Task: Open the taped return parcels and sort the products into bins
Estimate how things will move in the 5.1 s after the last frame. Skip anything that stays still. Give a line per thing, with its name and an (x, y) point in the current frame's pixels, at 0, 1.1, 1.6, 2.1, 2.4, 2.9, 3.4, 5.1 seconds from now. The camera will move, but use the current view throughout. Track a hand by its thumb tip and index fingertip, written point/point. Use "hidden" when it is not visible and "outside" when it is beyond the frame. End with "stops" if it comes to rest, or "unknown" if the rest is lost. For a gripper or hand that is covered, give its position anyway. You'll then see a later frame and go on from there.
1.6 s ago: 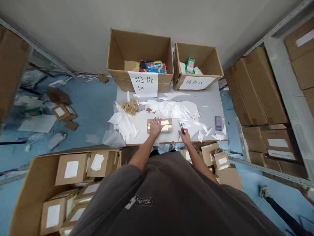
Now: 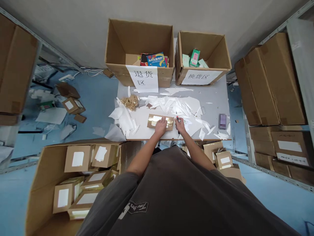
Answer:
red and black utility knife: hidden (183, 133) (185, 136) (177, 131) (176, 129) (176, 127) (179, 129) (186, 134)
left hand: (164, 130)/(167, 122) (164, 131)/(167, 122) (165, 127)/(166, 116) (166, 124)/(166, 117) stops

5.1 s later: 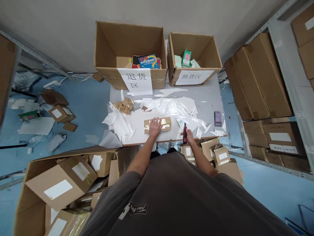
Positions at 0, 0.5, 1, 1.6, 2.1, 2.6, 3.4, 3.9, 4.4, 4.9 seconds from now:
small taped cardboard parcel: (158, 125) (156, 126) (160, 126) (152, 127) (156, 127) (155, 128) (155, 127) (156, 126) (151, 125) (146, 123)
red and black utility knife: (185, 134) (190, 126) stops
green product box: hidden hidden hidden (154, 128) (154, 128) (154, 128) (154, 128) (153, 123) (150, 122) (165, 122)
left hand: (163, 124)/(162, 120) (162, 124)/(159, 120) (161, 127)/(160, 122) (150, 132)/(151, 128) (156, 136)/(156, 135) (159, 143)/(151, 127) (161, 142)/(148, 127) (159, 141)/(149, 128) (158, 139)/(145, 128) (154, 134)/(149, 121)
right hand: (186, 127)/(184, 130) (194, 123)/(193, 122) (167, 123)/(169, 121) (154, 123)/(160, 114) (164, 127)/(166, 119) (164, 125)/(168, 117) (156, 123)/(150, 114) (152, 134)/(157, 121) (149, 131)/(154, 117) (167, 127)/(168, 116)

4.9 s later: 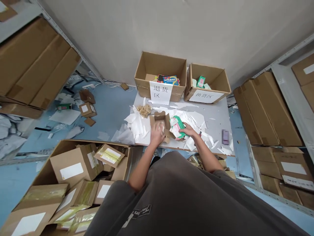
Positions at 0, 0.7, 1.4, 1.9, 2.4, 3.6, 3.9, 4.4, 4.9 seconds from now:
green product box: (178, 127) (188, 139) (182, 133) (183, 131) (183, 134) (183, 133) (182, 134) (185, 135) (189, 138)
pink bottle: hidden hidden hidden hidden hidden (181, 132) (181, 133) (192, 129) (203, 122)
left hand: (165, 136)/(164, 124) (188, 140)/(188, 135) (183, 139)/(178, 130) (182, 133)/(182, 128) (178, 134)/(179, 128) (182, 138)/(180, 129) (183, 139)/(180, 129) (186, 139)/(182, 128) (205, 134)/(197, 116)
right hand: (178, 131)/(180, 123) (186, 133)/(187, 135) (184, 137)/(183, 128) (184, 136)/(181, 129) unknown

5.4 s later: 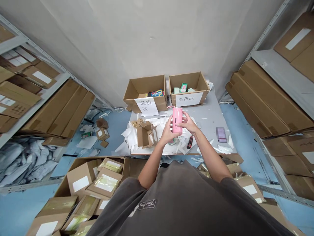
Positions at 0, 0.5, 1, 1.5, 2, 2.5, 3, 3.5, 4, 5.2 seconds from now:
pink bottle: (177, 121) (180, 116) (181, 116) (183, 116) (179, 117) (179, 117) (177, 121) (171, 126) (171, 132) (170, 136)
left hand: (181, 133)/(171, 115) (183, 132)/(174, 114) (183, 130)/(175, 115) (186, 131)/(176, 114) (183, 130)/(172, 115) (181, 131)/(173, 115) (176, 133)/(171, 120) (174, 140)/(170, 131) (170, 138)/(166, 128) (171, 140)/(170, 131)
right hand: (177, 126)/(179, 111) (180, 125)/(184, 108) (180, 124)/(185, 106) (178, 123)/(186, 106) (177, 124)/(184, 107) (177, 125)/(182, 107) (178, 124)/(180, 111) (170, 128)/(173, 121) (171, 136)/(171, 128) (175, 137)/(175, 133)

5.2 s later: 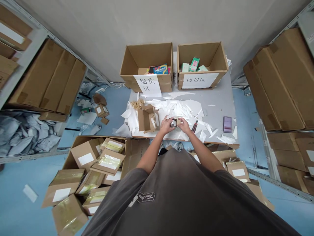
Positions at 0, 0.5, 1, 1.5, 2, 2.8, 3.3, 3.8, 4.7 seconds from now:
green product box: (175, 124) (176, 123) (173, 123) (173, 123) (173, 123) (178, 110) (190, 70) (193, 63) (196, 62)
left hand: (174, 127)/(173, 118) (170, 121)/(170, 117) (173, 122)/(171, 119) (173, 124)/(171, 119) (172, 127)/(166, 119) (174, 112)/(170, 102) (189, 64)/(184, 53) (183, 49)/(177, 42) (151, 132)/(150, 128)
right hand: (178, 125)/(178, 120) (180, 124)/(183, 118) (174, 125)/(175, 122) (174, 115)/(175, 115) (174, 128)/(176, 113) (174, 116)/(177, 108) (187, 73)/(194, 63) (193, 58)/(201, 49) (152, 131)/(149, 123)

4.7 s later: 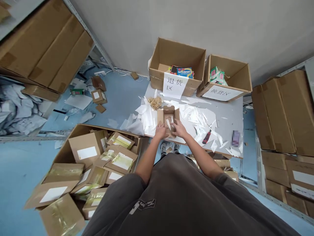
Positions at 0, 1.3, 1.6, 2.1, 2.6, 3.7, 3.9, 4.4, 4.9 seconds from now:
small taped cardboard parcel: (168, 121) (290, 225) outside hidden hidden hidden hidden hidden hidden
flat parcel with yellow tape and white label: (121, 161) (121, 161) (121, 161) (121, 161) (121, 161) (117, 163) (115, 165) (123, 168) (157, 135)
left hand: (171, 135)/(170, 130) (262, 213)/(270, 217) (267, 220)/(283, 225) (224, 166)/(230, 157) (140, 183)/(129, 175) (122, 189)/(121, 178) (121, 193)/(120, 180) (111, 192)/(108, 178) (153, 153)/(155, 140)
right hand: (172, 133)/(170, 124) (264, 222)/(277, 227) outside (250, 177)/(258, 169) (161, 169)/(157, 155) (124, 186)/(118, 168) (122, 186)/(116, 169) (132, 185)/(125, 173) (165, 157)/(163, 144)

